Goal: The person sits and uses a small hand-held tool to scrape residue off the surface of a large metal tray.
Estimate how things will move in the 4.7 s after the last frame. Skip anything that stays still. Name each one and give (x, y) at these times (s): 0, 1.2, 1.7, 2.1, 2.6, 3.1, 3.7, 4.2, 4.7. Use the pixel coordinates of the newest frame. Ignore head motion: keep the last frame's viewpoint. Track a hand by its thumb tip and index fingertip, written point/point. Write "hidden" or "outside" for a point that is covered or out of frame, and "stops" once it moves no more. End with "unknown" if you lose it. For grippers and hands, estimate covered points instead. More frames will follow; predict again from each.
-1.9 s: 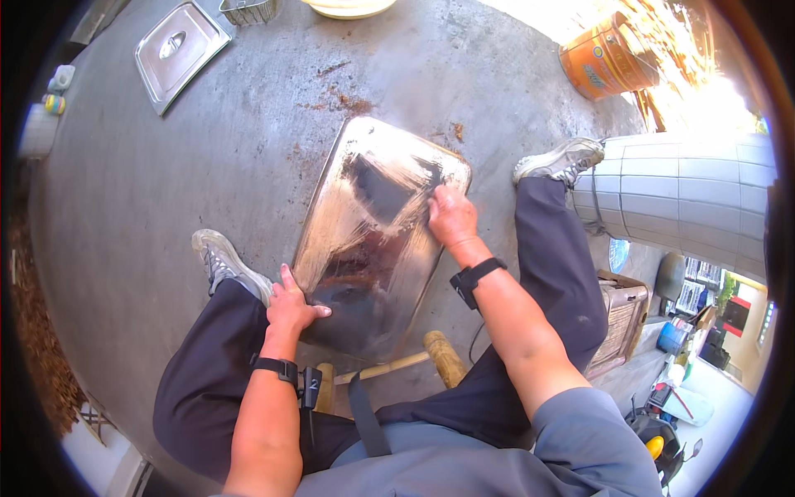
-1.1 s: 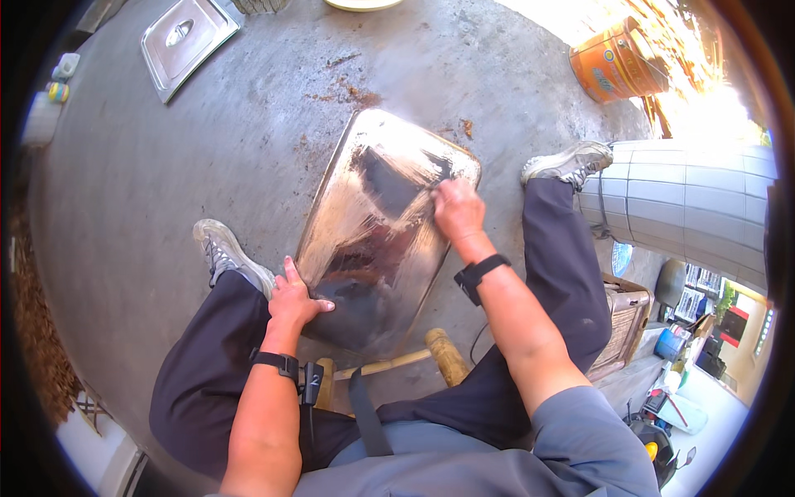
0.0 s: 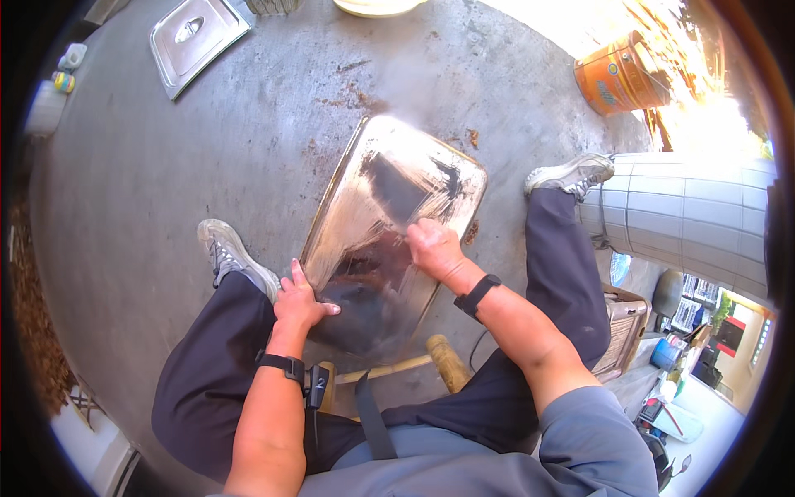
right hand: (412, 237)/(414, 238) (458, 190)/(463, 191) (457, 193)/(459, 194) (463, 182)/(464, 183) (455, 190)/(456, 192) (445, 204)/(446, 207) (425, 216)/(426, 220) (446, 199)/(447, 199) (453, 190)/(456, 192)

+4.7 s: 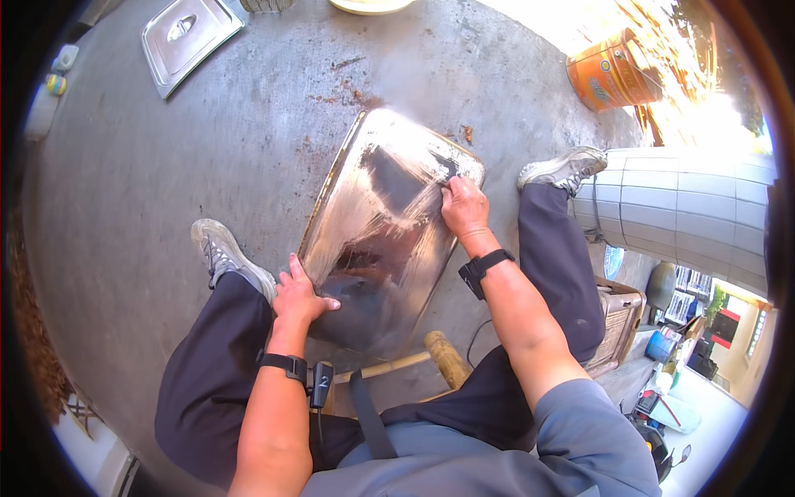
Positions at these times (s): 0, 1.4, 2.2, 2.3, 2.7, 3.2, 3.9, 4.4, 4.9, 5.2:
large scorched metal tray: (385, 230) (396, 284) (407, 276) (407, 276) (394, 237) (385, 236) stops
small metal scraper: (443, 185) (507, 248) (389, 261) (390, 264) (478, 186) (440, 184) (442, 175) (440, 179) stops
left hand: (335, 307)/(287, 255) (382, 297)/(353, 230) (374, 277)/(376, 248) (371, 270)/(371, 250) (360, 257)/(356, 239) (349, 312)/(307, 248) stops
right hand: (445, 190)/(448, 192) (515, 222)/(508, 216) (406, 267)/(402, 254) (405, 279)/(394, 266) (480, 193)/(476, 183) (440, 192)/(442, 192) (444, 195)/(444, 194) (429, 211)/(428, 209) (407, 228)/(406, 224) (440, 193)/(440, 187)

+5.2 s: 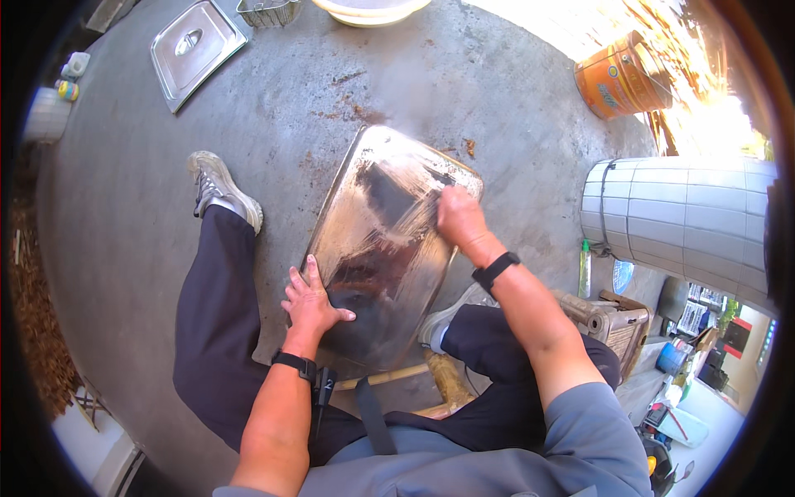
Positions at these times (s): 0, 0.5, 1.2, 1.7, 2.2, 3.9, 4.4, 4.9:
small metal scraper: (440, 196) hidden hidden (436, 196) hidden hidden (443, 179) (447, 173)
right hand: (441, 205)/(441, 199) (417, 232)/(415, 228) (418, 228)/(418, 224) (440, 202)/(441, 200) (414, 231)/(417, 225) (423, 216)/(422, 210) (447, 190)/(448, 188) (442, 195)/(442, 192)

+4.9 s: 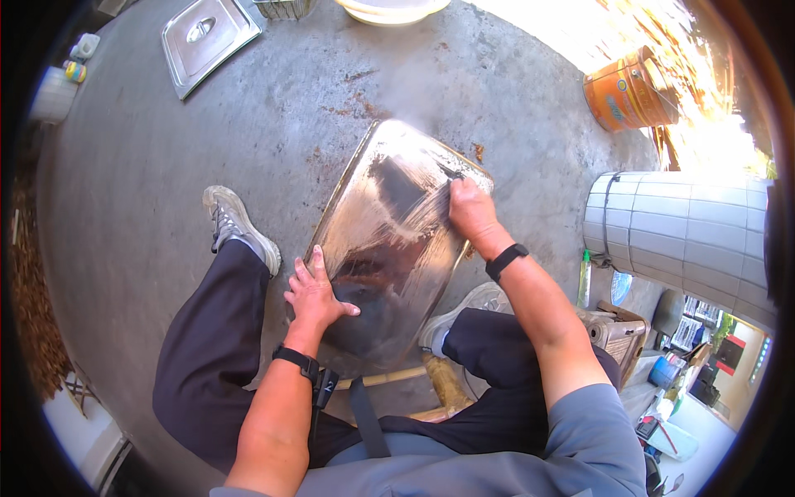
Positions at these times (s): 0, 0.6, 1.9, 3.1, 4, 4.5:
small metal scraper: (452, 178) hidden hidden hidden (418, 216) (432, 204)
right hand: (447, 199)/(446, 196) (405, 247)/(405, 244) (426, 217)/(425, 213) (414, 231)/(415, 228) (422, 220)/(423, 217) (433, 209)/(434, 205)

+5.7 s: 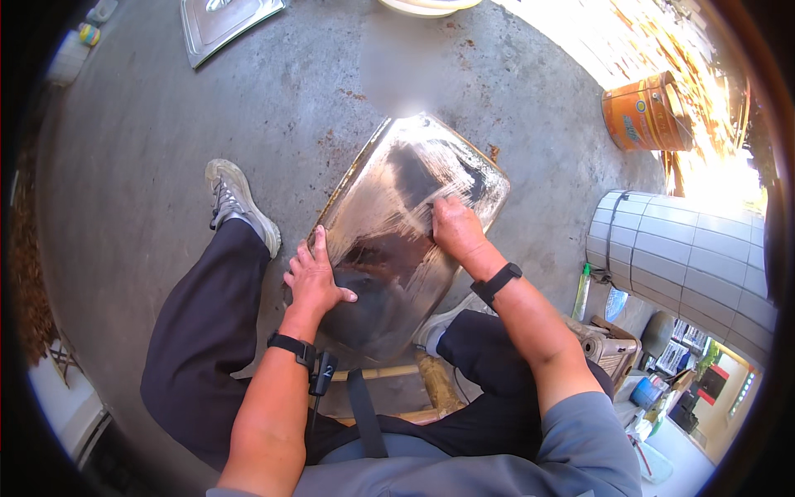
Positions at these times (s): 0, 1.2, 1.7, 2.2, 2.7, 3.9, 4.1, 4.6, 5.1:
small metal scraper: (432, 207) hidden hidden (449, 190) hidden hidden (455, 186) (438, 199) (435, 202)
right hand: (436, 214)/(437, 212) (430, 221)/(428, 216) (417, 232)/(418, 228) (446, 203)/(447, 198) (430, 214)/(430, 209) (419, 223)/(419, 219) (456, 193)/(458, 193) (436, 206)/(440, 204) (435, 205)/(436, 204)

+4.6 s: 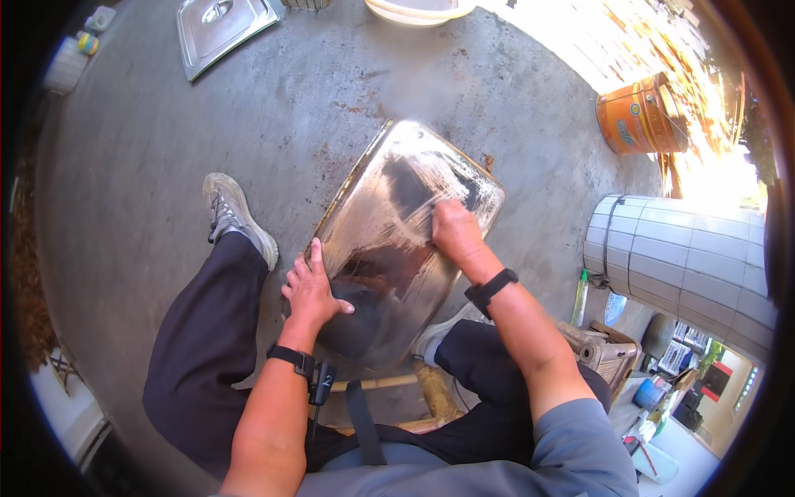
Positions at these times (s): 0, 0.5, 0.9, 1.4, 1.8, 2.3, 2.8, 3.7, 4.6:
small metal scraper: (435, 209) (433, 212) (432, 211) (431, 210) (430, 209) (473, 193) (449, 213) (423, 232) (496, 207)
right hand: (433, 216)/(437, 213) (432, 215)/(434, 214) (425, 225)/(425, 222) (414, 234)/(418, 232) (432, 218)/(435, 218) (473, 199)/(477, 196) (448, 219)/(451, 221) (423, 234)/(427, 231) (495, 210)/(497, 209)

